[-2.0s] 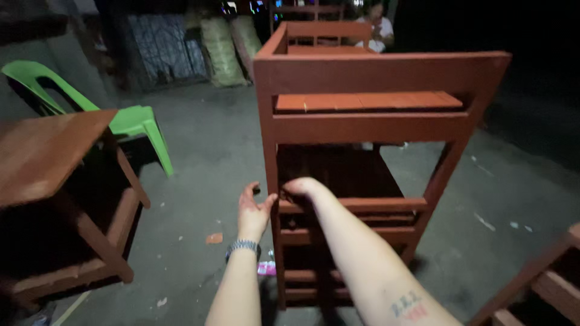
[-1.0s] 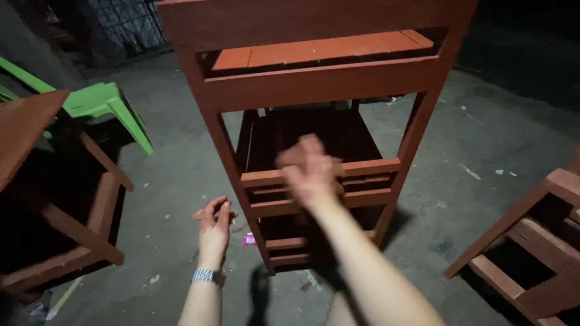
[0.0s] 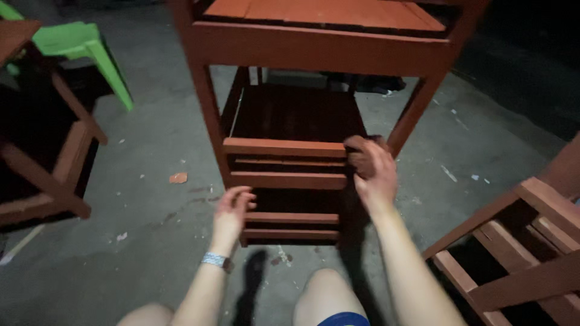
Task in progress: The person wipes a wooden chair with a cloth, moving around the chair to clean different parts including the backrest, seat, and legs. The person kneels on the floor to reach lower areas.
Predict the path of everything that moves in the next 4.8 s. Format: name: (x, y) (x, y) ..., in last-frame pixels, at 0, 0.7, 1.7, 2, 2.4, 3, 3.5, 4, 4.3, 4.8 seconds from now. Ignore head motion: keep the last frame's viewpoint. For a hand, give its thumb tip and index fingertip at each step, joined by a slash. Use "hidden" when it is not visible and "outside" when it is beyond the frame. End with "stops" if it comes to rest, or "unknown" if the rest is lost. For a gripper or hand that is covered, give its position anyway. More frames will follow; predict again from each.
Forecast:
brown cloth: (362, 156) (201, 207) (237, 163) (316, 168) (320, 173) (287, 122) (354, 168) (335, 172) (330, 164) (328, 160)
red-brown wooden shelf rack (chair-like frame): (295, 122) (295, 122) (294, 113) (326, 103) (357, 112) (361, 112) (365, 114) (354, 109) (353, 104) (360, 106)
left hand: (248, 195)/(251, 191) (184, 206)/(181, 178) (259, 186)/(241, 148) (333, 192)/(314, 150) (307, 171)/(304, 135) (288, 132)/(269, 101) (376, 139)/(374, 136) (361, 147)/(359, 142) (346, 134)/(344, 120) (357, 153)/(354, 149)
right hand: (358, 176)/(367, 146) (286, 184)/(294, 160) (251, 89)/(267, 94) (356, 78)/(378, 73) (450, 55)/(482, 49) (401, 131)/(447, 124) (421, 137)/(465, 132) (384, 133)/(425, 130) (373, 130)/(414, 126) (378, 130)/(418, 126)

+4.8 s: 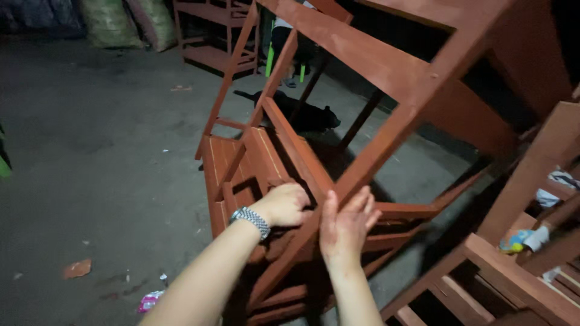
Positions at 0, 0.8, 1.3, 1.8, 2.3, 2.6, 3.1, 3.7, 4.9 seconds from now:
brown cloth: (279, 226) (318, 241) (281, 174) (298, 180) (322, 229) (300, 214) (365, 183) (289, 151) (256, 176)
red-brown wooden shelf rack (chair-like frame): (308, 168) (294, 156) (294, 174) (300, 175) (292, 160) (300, 160) (302, 157) (304, 172) (303, 166)
left hand: (310, 216)/(305, 209) (341, 229)/(339, 221) (298, 154)/(293, 150) (317, 173)/(316, 172) (354, 213)/(351, 214) (282, 177)/(295, 170) (377, 199)/(382, 170) (305, 116)/(306, 100) (258, 145)/(254, 135)
right hand: (331, 193)/(370, 183) (349, 227)/(388, 231) (349, 239)/(391, 244) (358, 229)/(401, 233) (359, 227)/(400, 230) (362, 227)/(403, 230) (366, 237)/(394, 236) (359, 241)/(385, 245) (370, 245)/(395, 249)

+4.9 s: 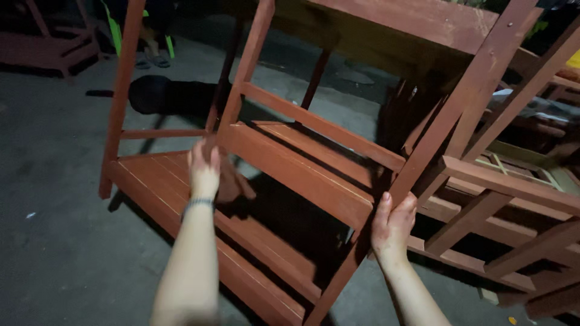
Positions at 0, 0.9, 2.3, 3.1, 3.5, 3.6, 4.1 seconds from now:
brown cloth: (228, 179) (404, 222) (337, 265) (338, 251) (317, 265) (312, 269) (330, 231)
left hand: (218, 144)/(204, 134) (412, 200)/(409, 164) (350, 250)/(332, 227) (339, 251)/(327, 232) (317, 275)/(306, 260) (314, 278)/(303, 266) (326, 233)/(317, 223)
right hand: (386, 196)/(401, 190) (368, 252)/(382, 227) (346, 263)/(350, 251) (350, 246)/(344, 227) (318, 268)/(320, 249) (313, 271)/(314, 254) (342, 231)/(329, 216)

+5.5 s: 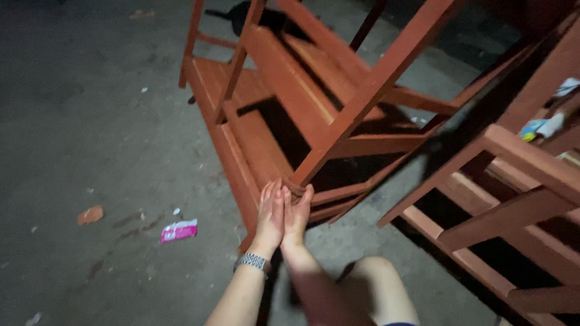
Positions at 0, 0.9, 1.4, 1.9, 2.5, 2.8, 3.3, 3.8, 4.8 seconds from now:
brown cloth: (292, 192) (397, 149) (347, 159) (301, 214) (301, 218) (305, 226) (365, 200) (284, 210) (270, 180)
red-brown wooden shelf rack (chair-like frame): (304, 81) (310, 75) (306, 70) (311, 75) (315, 81) (315, 81) (315, 81) (315, 81) (306, 75)
left hand: (278, 195)/(278, 180) (296, 189)/(289, 170) (280, 174)/(285, 167) (275, 200)/(275, 189) (290, 197)/(296, 186) (296, 198)/(302, 183) (217, 193)/(223, 192) (232, 227)/(239, 226) (275, 187)/(249, 162)
right hand: (284, 190)/(303, 180) (445, 147)/(418, 123) (308, 174)/(315, 144) (317, 206)/(314, 196) (324, 217)/(327, 201) (337, 229)/(308, 218) (378, 206)/(377, 185) (298, 212)/(292, 201) (272, 196)/(273, 173)

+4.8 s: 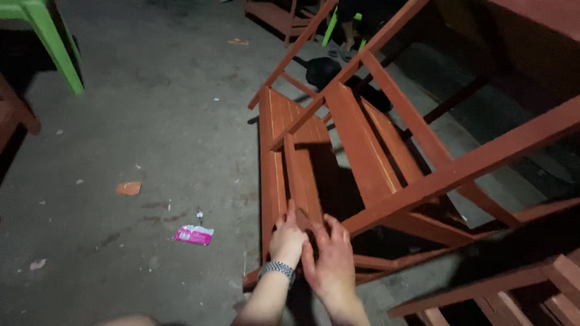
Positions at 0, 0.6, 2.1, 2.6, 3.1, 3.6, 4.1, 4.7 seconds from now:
brown cloth: (305, 226) (304, 222) (287, 185) (289, 173) (293, 178) (297, 183) (302, 188) (318, 281)
red-brown wooden shelf rack (chair-like frame): (376, 145) (376, 148) (385, 158) (388, 159) (386, 159) (392, 160) (393, 165) (392, 170)
left hand: (305, 234)/(289, 201) (309, 219)/(281, 193) (280, 199)/(286, 194) (282, 187)/(289, 181) (274, 157)/(282, 170) (282, 159)/(282, 163) (290, 181)/(295, 164) (298, 185)/(298, 171)
right hand: (306, 244)/(314, 222) (308, 222)/(320, 207) (300, 186)/(310, 173) (296, 181)/(308, 167) (287, 166)/(303, 156) (290, 170)/(301, 163) (304, 207)/(314, 198) (316, 308)/(334, 300)

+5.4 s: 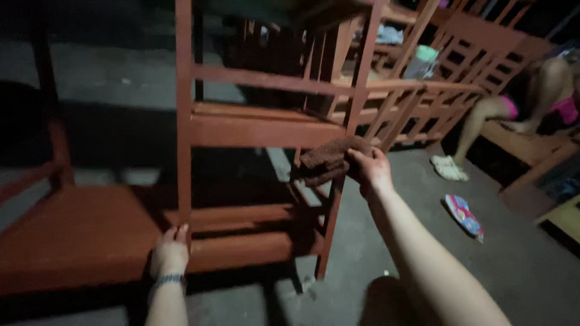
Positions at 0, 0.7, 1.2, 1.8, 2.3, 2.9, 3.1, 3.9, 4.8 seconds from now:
brown cloth: (328, 161) (310, 140) (257, 137) (333, 149) (316, 123) (254, 97) (245, 97) (317, 117) (342, 124)
red-brown wooden shelf rack (chair-like frame): (227, 127) (208, 128) (206, 131) (221, 125) (218, 117) (217, 115) (220, 114) (220, 116) (218, 119)
left hand: (184, 223)/(175, 227) (183, 206)/(158, 210) (180, 210)/(155, 209) (195, 206)/(171, 207) (202, 116)/(177, 103) (198, 117)/(182, 108) (193, 123)/(179, 108) (191, 119)/(174, 111) (185, 124)/(167, 117)
right hand: (354, 152)/(356, 148) (292, 156)/(306, 137) (249, 168)/(253, 141) (339, 145)/(354, 133) (329, 110)/(341, 74) (258, 73)/(259, 71) (206, 77)/(194, 47) (328, 94)/(320, 77) (368, 107)/(373, 100)

